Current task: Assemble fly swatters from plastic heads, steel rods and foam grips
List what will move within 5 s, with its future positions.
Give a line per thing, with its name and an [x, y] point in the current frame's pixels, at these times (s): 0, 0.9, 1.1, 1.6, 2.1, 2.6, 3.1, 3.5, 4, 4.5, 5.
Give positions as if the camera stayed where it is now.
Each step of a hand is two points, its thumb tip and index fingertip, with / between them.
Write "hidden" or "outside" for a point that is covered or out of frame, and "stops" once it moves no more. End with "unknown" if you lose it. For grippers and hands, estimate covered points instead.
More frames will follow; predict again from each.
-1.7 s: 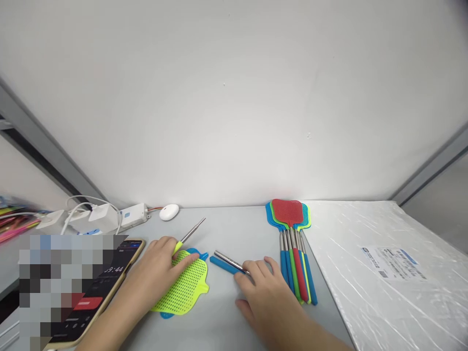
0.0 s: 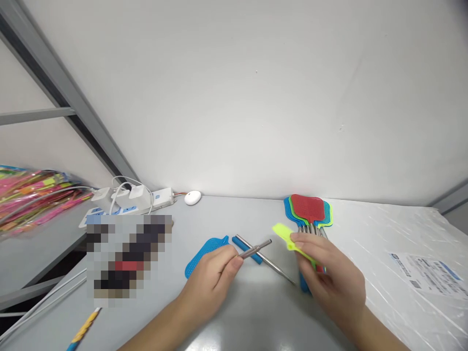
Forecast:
lime-green plastic swatter head: [291, 242] [297, 220] [296, 222] [295, 226] [294, 228] [300, 232] [298, 236] [294, 233] [294, 240] [295, 244] [261, 199]
telescopic steel rod with lime-green grip: [240, 256] [237, 248] [236, 249] [235, 248] [235, 250] [236, 258] [234, 256] [229, 249] [230, 256] [233, 258] [235, 252]
left hand: [238, 258]/[229, 278] [237, 252]/[240, 254] [236, 253]/[238, 251] [234, 252]/[237, 248] [236, 254]/[239, 250] [239, 261]/[241, 265] [239, 260]/[241, 255] [232, 253]/[236, 248] [234, 260]/[240, 251] [236, 263]/[242, 256] [240, 254]/[245, 260]
right hand: [302, 254]/[296, 245] [297, 249]/[276, 236] [296, 249]/[276, 236] [292, 247]/[275, 238] [292, 250]/[273, 240] [295, 255]/[277, 248] [290, 255]/[275, 252] [309, 228]/[311, 204] [294, 245]/[283, 238] [290, 247]/[279, 242] [322, 222]/[292, 220]

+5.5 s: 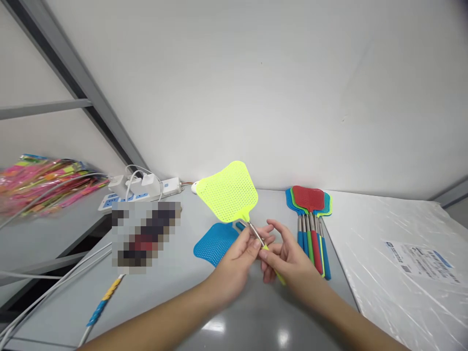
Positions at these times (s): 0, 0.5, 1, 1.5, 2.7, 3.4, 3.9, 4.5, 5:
lime-green plastic swatter head: [229, 192] [228, 203] [229, 206] [228, 205] [223, 236] [220, 228] [223, 221] [212, 212] [216, 209]
telescopic steel rod with lime-green grip: [265, 247] [269, 247] [273, 250] [276, 246] [284, 258] [282, 250] [288, 253] [289, 254] [290, 250]
left hand: [260, 237]/[268, 236] [244, 216]/[249, 217] [244, 215]/[247, 217] [241, 211]/[242, 212] [255, 258]/[258, 261] [248, 251]/[252, 254] [242, 243]/[252, 245] [263, 253]/[281, 240] [263, 230]/[262, 254]
right hand: [262, 246]/[265, 223] [266, 249]/[262, 255] [271, 241]/[265, 258] [274, 247]/[268, 240] [267, 254]/[268, 256] [265, 248]/[262, 245] [271, 245]/[273, 253] [276, 245]/[275, 247] [277, 246]/[276, 248]

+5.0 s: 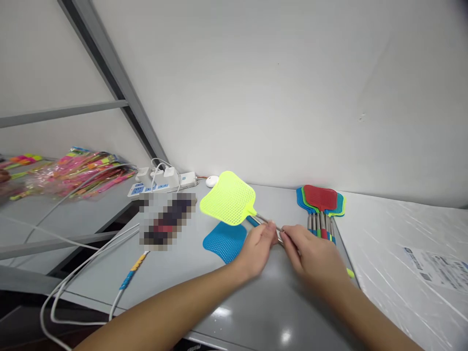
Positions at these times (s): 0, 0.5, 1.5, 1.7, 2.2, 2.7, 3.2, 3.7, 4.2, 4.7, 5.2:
lime-green plastic swatter head: [228, 199] [212, 201] [164, 176] [160, 178] [134, 180] [136, 187] [123, 168] [115, 165] [108, 164] [112, 184] [142, 202]
telescopic steel rod with lime-green grip: [297, 241] [287, 236] [281, 220] [285, 212] [250, 214] [248, 215] [242, 210] [259, 210] [271, 218] [268, 218] [290, 229]
left hand: [272, 220]/[269, 243] [263, 212]/[252, 235] [200, 176]/[201, 196] [209, 184]/[211, 206] [249, 203]/[247, 225] [255, 207]/[255, 231] [234, 197]/[230, 217] [227, 190]/[226, 212] [229, 194]/[232, 218] [241, 201]/[243, 225] [262, 216]/[267, 238]
right hand: [284, 236]/[283, 239] [279, 236]/[283, 242] [319, 235]/[319, 240] [318, 225]/[317, 228] [277, 222]/[280, 227] [269, 222]/[276, 230] [279, 225]/[289, 233] [359, 242]/[371, 246] [295, 228]/[311, 237] [331, 230]/[341, 239] [282, 226]/[287, 235]

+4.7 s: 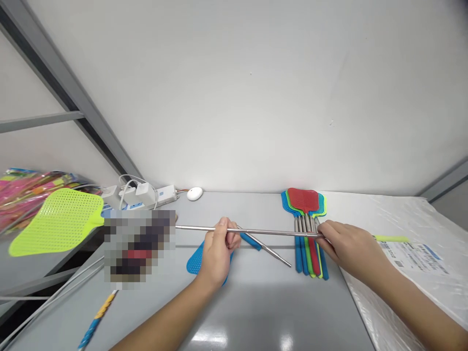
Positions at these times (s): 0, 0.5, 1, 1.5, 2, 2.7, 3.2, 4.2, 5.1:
lime-green plastic swatter head: [60, 221] [104, 237] [143, 225] [146, 216] [114, 210] [78, 210] [37, 214] [72, 217] [75, 205]
telescopic steel rod with lime-green grip: [256, 231] [280, 241] [311, 221] [302, 220] [263, 222] [243, 211] [222, 218] [235, 232] [227, 218]
left hand: [226, 217]/[230, 244] [250, 231]/[257, 254] [215, 212]/[218, 236] [195, 206]/[202, 226] [220, 213]/[221, 234] [194, 203]/[201, 221] [209, 206]/[214, 228] [233, 219]/[237, 243] [196, 203]/[204, 224]
right hand: [318, 235]/[329, 242] [271, 238]/[277, 247] [293, 225]/[313, 231] [293, 223]/[309, 229] [285, 226]/[303, 232] [322, 199]/[334, 214] [304, 210]/[318, 223] [283, 226]/[299, 237] [297, 222]/[306, 231]

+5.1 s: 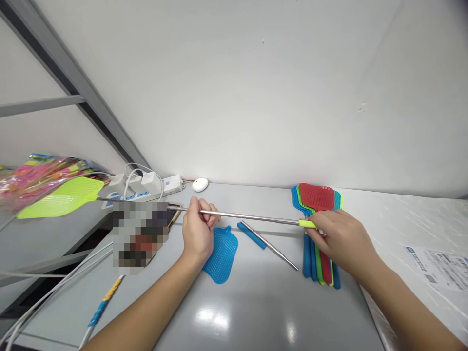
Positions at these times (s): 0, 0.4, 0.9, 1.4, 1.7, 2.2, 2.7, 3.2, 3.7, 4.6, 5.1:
lime-green plastic swatter head: [64, 197] [69, 209] [79, 233] [99, 224] [131, 214] [133, 230] [145, 226] [173, 217] [168, 218] [164, 210] [185, 215]
telescopic steel rod with lime-green grip: [230, 214] [241, 216] [247, 233] [266, 223] [278, 216] [279, 226] [277, 234] [290, 220] [288, 221] [263, 232] [267, 246]
left hand: [197, 197]/[206, 220] [210, 202]/[215, 225] [228, 218]/[233, 244] [213, 206]/[222, 232] [210, 199]/[210, 223] [221, 213]/[224, 238] [228, 217]/[232, 245] [200, 204]/[213, 223] [189, 206]/[205, 208] [188, 200]/[203, 211] [207, 210]/[223, 224]
right hand: [309, 223]/[318, 234] [323, 213]/[340, 229] [311, 219]/[332, 241] [322, 215]/[341, 228] [336, 209]/[357, 224] [325, 214]/[348, 232] [300, 229]/[319, 243] [321, 215]/[338, 225] unknown

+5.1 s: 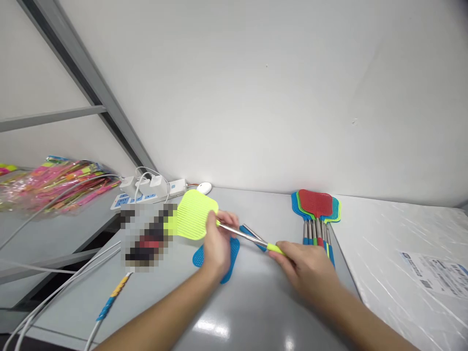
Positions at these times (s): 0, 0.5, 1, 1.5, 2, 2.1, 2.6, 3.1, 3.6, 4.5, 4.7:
lime-green plastic swatter head: [192, 214] [209, 211] [209, 216] [230, 189] [322, 151] [325, 156] [282, 175] [348, 171] [337, 197] [327, 201] [326, 200]
telescopic steel rod with lime-green grip: [268, 246] [257, 259] [266, 251] [268, 242] [304, 223] [305, 221] [291, 232] [346, 225] [342, 242] [329, 245] [327, 246]
left hand: [212, 211]/[227, 224] [230, 216]/[248, 234] [231, 217]/[250, 237] [253, 231]/[265, 251] [271, 264]/[272, 269] [271, 264]/[272, 269] [304, 257]/[299, 265] [345, 263]/[337, 259] [328, 289]/[306, 267] [331, 287]/[317, 249] [330, 285]/[317, 250]
right hand: [275, 252]/[283, 263] [262, 254]/[269, 282] [271, 260]/[269, 257] [270, 243]/[268, 265] [297, 224]/[304, 236] [295, 223]/[308, 236] [285, 230]/[294, 246] [341, 211]/[353, 230] [333, 228]/[342, 243] [328, 237]/[326, 222] [328, 237]/[326, 221]

